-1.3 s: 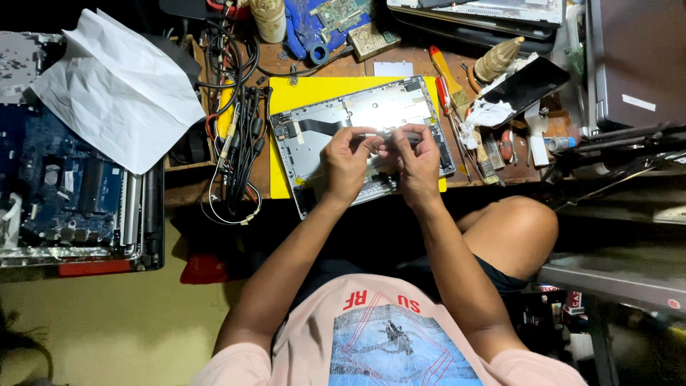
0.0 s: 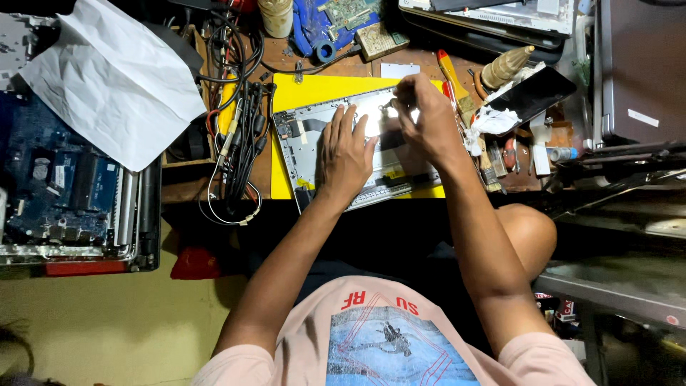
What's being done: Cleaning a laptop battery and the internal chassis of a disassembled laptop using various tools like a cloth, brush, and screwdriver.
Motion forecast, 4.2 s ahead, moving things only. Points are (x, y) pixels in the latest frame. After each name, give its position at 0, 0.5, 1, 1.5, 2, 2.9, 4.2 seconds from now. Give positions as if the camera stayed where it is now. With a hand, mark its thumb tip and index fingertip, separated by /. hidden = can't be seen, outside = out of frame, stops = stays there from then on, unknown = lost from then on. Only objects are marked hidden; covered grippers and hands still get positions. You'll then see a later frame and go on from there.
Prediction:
precision screwdriver with dark metallic handle: (399, 100) (384, 93) (391, 91) stops
left hand: (374, 138)/(365, 119) (369, 135)/(353, 113) stops
right hand: (394, 105)/(398, 91) (381, 89)/(387, 82) (400, 85)/(388, 55) (400, 81)/(391, 48) (404, 84)/(393, 51) (396, 76)/(395, 46) (407, 86)/(400, 52)

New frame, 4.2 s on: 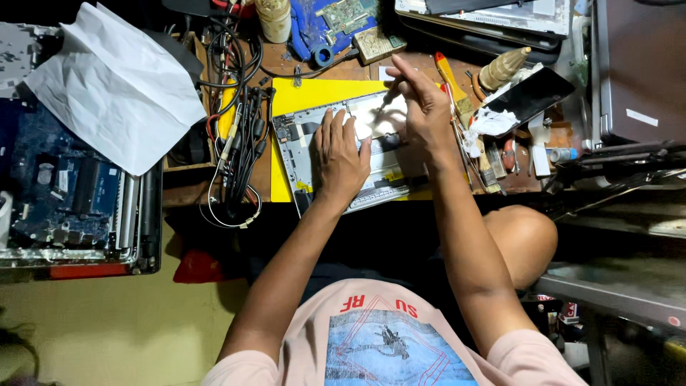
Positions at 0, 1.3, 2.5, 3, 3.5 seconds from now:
precision screwdriver with dark metallic handle: (391, 93) (390, 93) (407, 113) (411, 123) (470, 140)
left hand: (368, 138)/(353, 118) (368, 141)/(353, 118) (368, 134)/(365, 133) (382, 140)/(387, 132) (382, 143)/(382, 137)
right hand: (406, 89)/(399, 56) (387, 90)/(391, 60) (403, 113)/(428, 83) (409, 123)/(437, 98) (466, 144)/(472, 135)

